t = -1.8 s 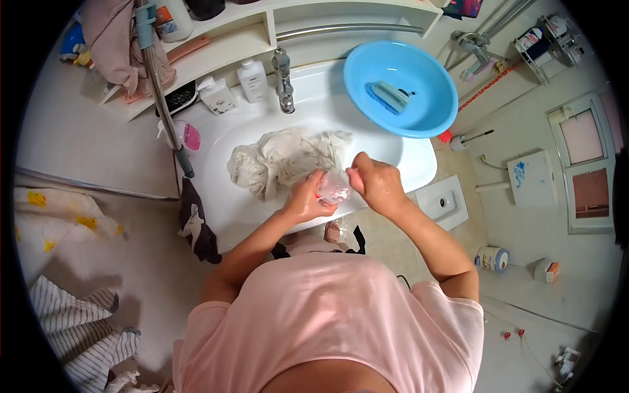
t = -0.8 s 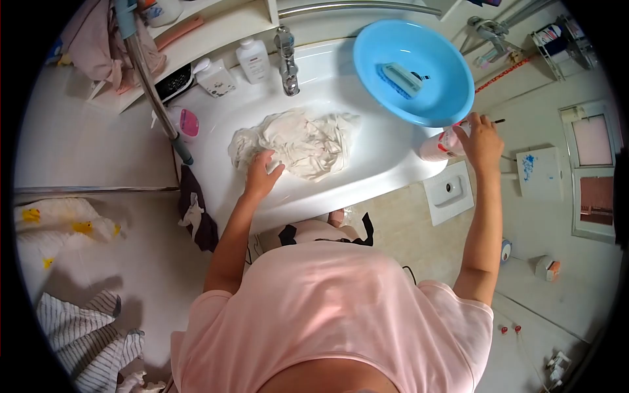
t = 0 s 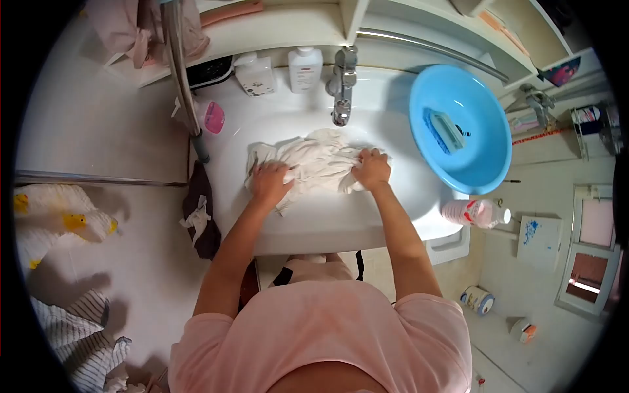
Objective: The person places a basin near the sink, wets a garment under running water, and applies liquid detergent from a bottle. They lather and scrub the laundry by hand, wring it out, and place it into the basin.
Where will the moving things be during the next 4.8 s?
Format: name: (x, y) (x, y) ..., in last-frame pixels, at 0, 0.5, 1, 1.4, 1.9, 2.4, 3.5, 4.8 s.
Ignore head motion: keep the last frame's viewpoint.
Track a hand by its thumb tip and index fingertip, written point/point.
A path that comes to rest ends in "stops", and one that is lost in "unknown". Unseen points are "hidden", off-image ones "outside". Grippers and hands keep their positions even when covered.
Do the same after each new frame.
left hand: (292, 183)/(289, 168) (328, 190)/(323, 170) (325, 136)/(318, 135) (319, 186)/(322, 172) (330, 155)/(321, 142) (313, 180)/(317, 166) (313, 177)/(315, 162) (303, 174)/(301, 160)
right hand: (354, 171)/(360, 158) (328, 188)/(330, 176) (342, 131)/(346, 132) (328, 186)/(330, 175) (344, 133)/(349, 137) (324, 185)/(329, 177) (319, 178)/(322, 173) (313, 163)/(318, 165)

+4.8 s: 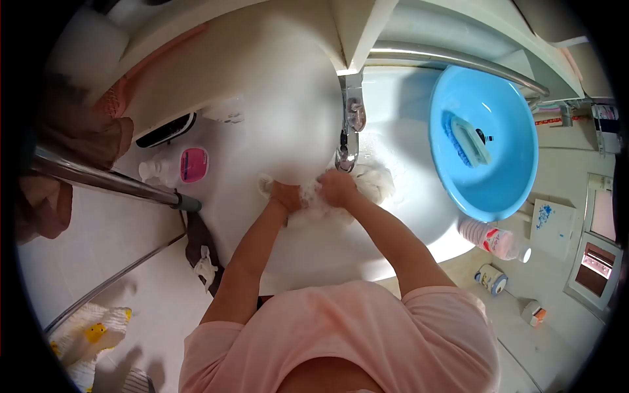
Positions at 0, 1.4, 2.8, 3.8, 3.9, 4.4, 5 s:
white garment: (322, 195) (305, 176) (313, 182) (309, 179) (325, 187) (327, 197) (325, 195)
left hand: (307, 197)/(303, 180) (333, 186)/(322, 181) (329, 176)/(310, 160) (340, 195)/(333, 171) (314, 198)/(305, 170) (315, 203)/(312, 185) (305, 169)/(291, 164)
right hand: (317, 187)/(323, 185) (335, 181)/(344, 179) (348, 144)/(354, 147) (340, 154)/(348, 157) (349, 151)/(363, 152) (321, 214)/(325, 197) (329, 162)/(336, 165)

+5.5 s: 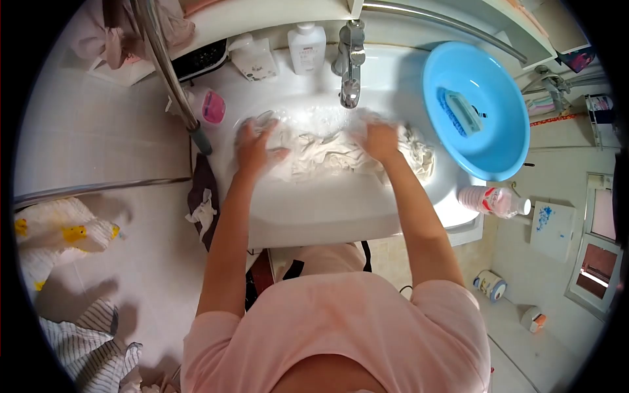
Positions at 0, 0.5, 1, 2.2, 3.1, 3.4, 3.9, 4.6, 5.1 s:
white garment: (334, 153) (352, 150) (340, 148) (333, 144) (347, 152) (341, 153) (357, 155) (341, 154) (345, 151)
left hand: (285, 152)/(275, 128) (313, 152)/(309, 139) (294, 136)/(290, 136) (288, 162)/(282, 131) (312, 172)/(307, 150) (310, 169)/(300, 139) (321, 160)/(303, 135) (325, 166)/(315, 140) (329, 149)/(313, 132)
right hand: (357, 139)/(366, 129) (323, 159)/(330, 152) (363, 124)/(370, 122) (352, 126)/(354, 128) (329, 126)/(327, 121) (330, 142)/(331, 132) (323, 141)/(327, 137) (319, 168)/(335, 146) (326, 133)/(336, 137)

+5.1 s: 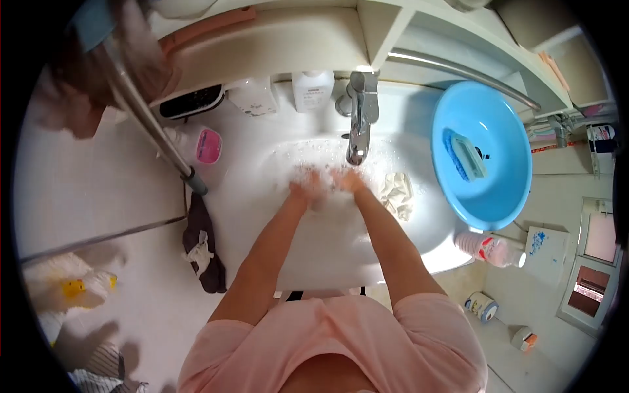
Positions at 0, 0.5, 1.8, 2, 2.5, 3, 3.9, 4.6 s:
white garment: (344, 191) (340, 202) (325, 202) (323, 204) (321, 188) (318, 199) (338, 193) (337, 190)
left hand: (328, 189)/(312, 169) (314, 218)/(299, 186) (335, 212)/(335, 190) (329, 208)/(330, 192) (333, 197)/(326, 177) (331, 209)/(328, 182) (300, 184)/(292, 174) (334, 196)/(329, 175)
right hand: (325, 171)/(335, 174) (383, 182)/(394, 177) (353, 189)/(369, 168) (337, 219)/(350, 197) (355, 172)/(354, 172) (338, 211)/(343, 194) (384, 171)/(398, 161) (351, 176)/(353, 169)

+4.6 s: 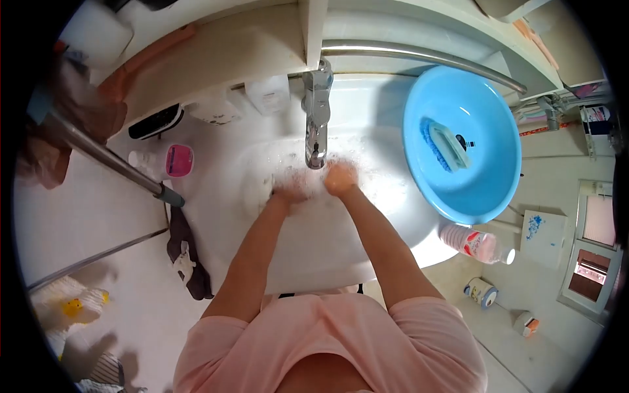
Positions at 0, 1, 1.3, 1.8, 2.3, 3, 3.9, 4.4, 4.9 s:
white garment: (314, 189) (321, 239) (346, 206) (302, 248) (313, 218) (323, 212) (329, 196) (318, 205) (316, 197)
left hand: (312, 195)/(306, 174) (230, 212)/(216, 200) (282, 220)/(269, 191) (242, 207)/(230, 185) (295, 262)/(289, 240) (305, 239)/(295, 216) (301, 208)/(297, 194) (312, 216)/(300, 196) (305, 205)/(307, 183)
right hand: (326, 174)/(329, 167) (421, 223)/(429, 224) (463, 240)/(484, 237) (393, 256)/(406, 238) (331, 243)/(338, 206) (353, 190)/(363, 172) (310, 181)/(313, 179) (310, 219)/(307, 202) (310, 173)/(309, 163)

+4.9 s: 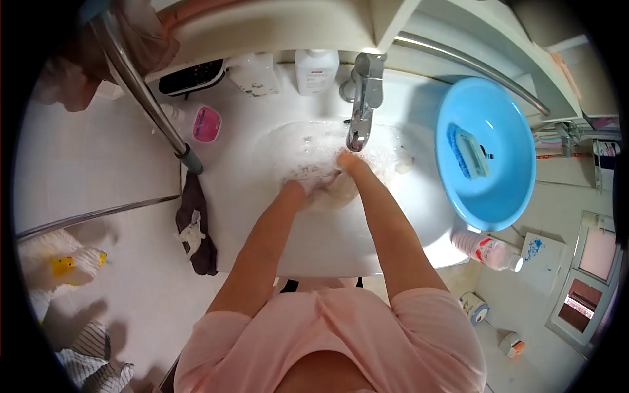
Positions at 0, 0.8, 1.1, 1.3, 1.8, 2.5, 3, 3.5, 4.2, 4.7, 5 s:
white garment: (336, 185) (336, 184) (339, 180) (341, 168) (333, 182) (326, 192) (324, 183) (328, 186) (333, 181) (341, 174) (343, 186)
left hand: (325, 191)/(330, 169) (329, 198)/(329, 171) (341, 176)/(335, 162) (320, 182)/(310, 161) (331, 200)/(326, 184) (341, 200)/(332, 173) (337, 197)/(331, 184) (323, 200)/(314, 166) (324, 187)/(320, 167) (293, 201)/(293, 176) (325, 205)/(321, 188)
right hand: (333, 160)/(333, 151) (338, 183)/(342, 171) (355, 164)/(356, 157) (376, 159)/(384, 143) (338, 185)/(349, 171) (358, 169)/(355, 160) (340, 166)/(342, 161) (335, 180)/(332, 167) (349, 149)/(354, 144) (382, 165)/(393, 146) (330, 200)/(347, 177)

